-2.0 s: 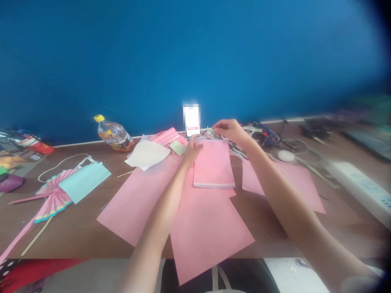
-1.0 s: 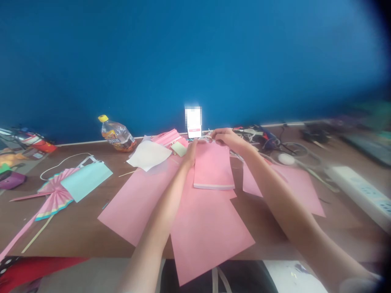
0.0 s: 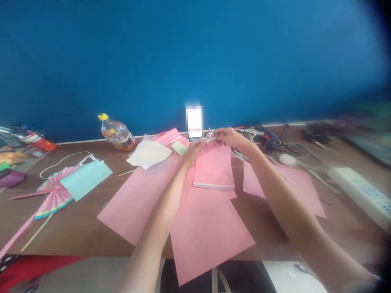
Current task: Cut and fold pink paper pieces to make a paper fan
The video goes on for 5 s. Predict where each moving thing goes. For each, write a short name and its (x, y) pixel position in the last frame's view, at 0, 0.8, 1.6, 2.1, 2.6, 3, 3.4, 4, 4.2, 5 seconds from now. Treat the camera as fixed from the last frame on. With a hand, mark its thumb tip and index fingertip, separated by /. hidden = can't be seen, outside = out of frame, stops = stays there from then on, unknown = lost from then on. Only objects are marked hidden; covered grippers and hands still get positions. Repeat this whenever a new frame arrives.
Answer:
left hand: (205, 143)/(207, 146) (207, 146)/(203, 134) (201, 143)/(201, 134) (200, 142)/(202, 136) (204, 142)/(206, 137) (204, 142)/(205, 137) (205, 142)/(206, 137) (204, 142)/(206, 137) (205, 142)/(206, 138) (199, 142)/(200, 138)
right hand: (214, 138)/(213, 138) (212, 141)/(216, 144) (206, 138)/(210, 143) (203, 142)/(206, 145) (206, 141)/(207, 145) (207, 143)/(207, 145) (208, 143)/(208, 146) (207, 143)/(209, 147) (206, 143)/(208, 146) (218, 143)/(222, 146)

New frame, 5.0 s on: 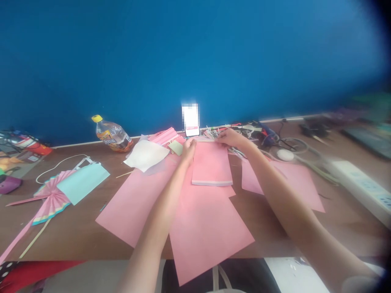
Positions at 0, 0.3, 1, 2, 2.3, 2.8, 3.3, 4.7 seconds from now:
pink paper piece with taped edges: (211, 162) (212, 161) (212, 161) (221, 169) (223, 169) (223, 167) (226, 167) (224, 171)
left hand: (197, 140)/(198, 137) (196, 140)/(198, 136) (197, 139)/(198, 136) (205, 150)/(209, 148) (206, 151)/(208, 150) (207, 145)/(202, 152) (206, 149)/(207, 150) (209, 143)/(206, 151)
right hand: (215, 141)/(220, 144) (219, 142)/(224, 142) (225, 141)/(226, 142) (222, 141)/(221, 143) (222, 140)/(222, 142) (224, 139)/(223, 141) (222, 139)/(221, 140) (215, 141)/(210, 136)

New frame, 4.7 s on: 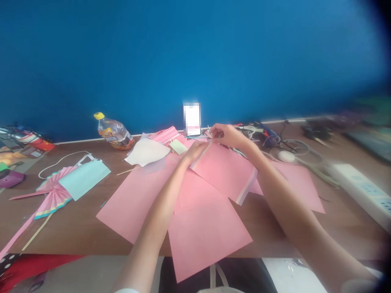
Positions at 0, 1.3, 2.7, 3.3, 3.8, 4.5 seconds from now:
pink paper piece with taped edges: (224, 171) (224, 172) (221, 173) (218, 174) (218, 170) (219, 164)
dark-handled scissors: hidden hidden hidden (221, 140) (221, 140) (229, 131)
right hand: (215, 140)/(211, 135) (216, 142)/(211, 138) (214, 145)/(208, 139) (226, 146)/(225, 138) (226, 145)/(224, 139) (230, 139)/(226, 131)

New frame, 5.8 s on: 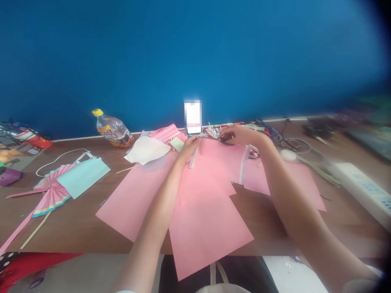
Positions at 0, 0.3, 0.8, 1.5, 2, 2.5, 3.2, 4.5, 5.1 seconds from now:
pink paper piece with taped edges: (219, 160) (219, 160) (221, 164) (220, 165) (227, 158) (230, 162) (231, 160) (222, 155) (215, 151)
left hand: (202, 139)/(202, 141) (202, 139)/(202, 142) (205, 140)/(206, 142) (207, 141)/(208, 140) (208, 143)/(206, 148) (212, 149)/(212, 147) (210, 148)/(212, 143) (184, 130)/(200, 133) (206, 144)/(207, 142)
right hand: (226, 143)/(219, 140) (227, 142)/(221, 139) (231, 138)/(228, 135) (214, 141)/(214, 143) (218, 135)/(219, 135) (218, 136)/(216, 131) (215, 135)/(213, 131) (230, 136)/(230, 130) (225, 130)/(223, 124)

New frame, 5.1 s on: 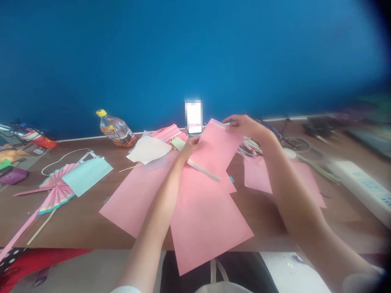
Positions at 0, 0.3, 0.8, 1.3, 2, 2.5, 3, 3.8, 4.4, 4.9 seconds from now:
pink paper piece with taped edges: (215, 150) (215, 155) (209, 163) (209, 167) (213, 168) (215, 168) (214, 168) (215, 169) (210, 163) (212, 160)
left hand: (206, 144)/(207, 141) (203, 141)/(208, 138) (200, 137)/(201, 141) (204, 140)/(202, 144) (204, 141)/(205, 143) (205, 142)/(207, 141) (205, 142)/(207, 142) (207, 145)/(208, 143) (202, 140)/(202, 138) (201, 139)/(197, 139)
right hand: (225, 129)/(223, 124) (221, 136)/(218, 131) (215, 140)/(212, 141) (209, 141)/(212, 143) (212, 140)/(208, 138) (207, 140)/(208, 140) (208, 140)/(208, 142) (209, 139)/(208, 141) (214, 139)/(209, 132) (217, 127)/(215, 132)

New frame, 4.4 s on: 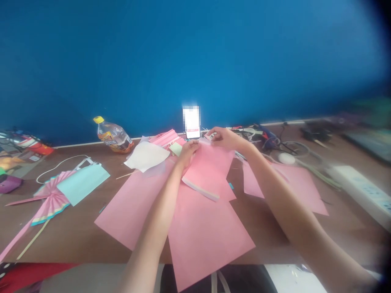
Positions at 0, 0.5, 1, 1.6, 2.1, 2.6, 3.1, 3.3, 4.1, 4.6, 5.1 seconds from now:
pink paper piece with taped edges: (209, 168) (211, 166) (213, 168) (213, 170) (213, 173) stops
right hand: (212, 144)/(207, 137) (216, 132)/(214, 137) (213, 134)/(211, 135) (203, 143)/(204, 144) (205, 144)/(204, 143) (206, 144)/(205, 145) stops

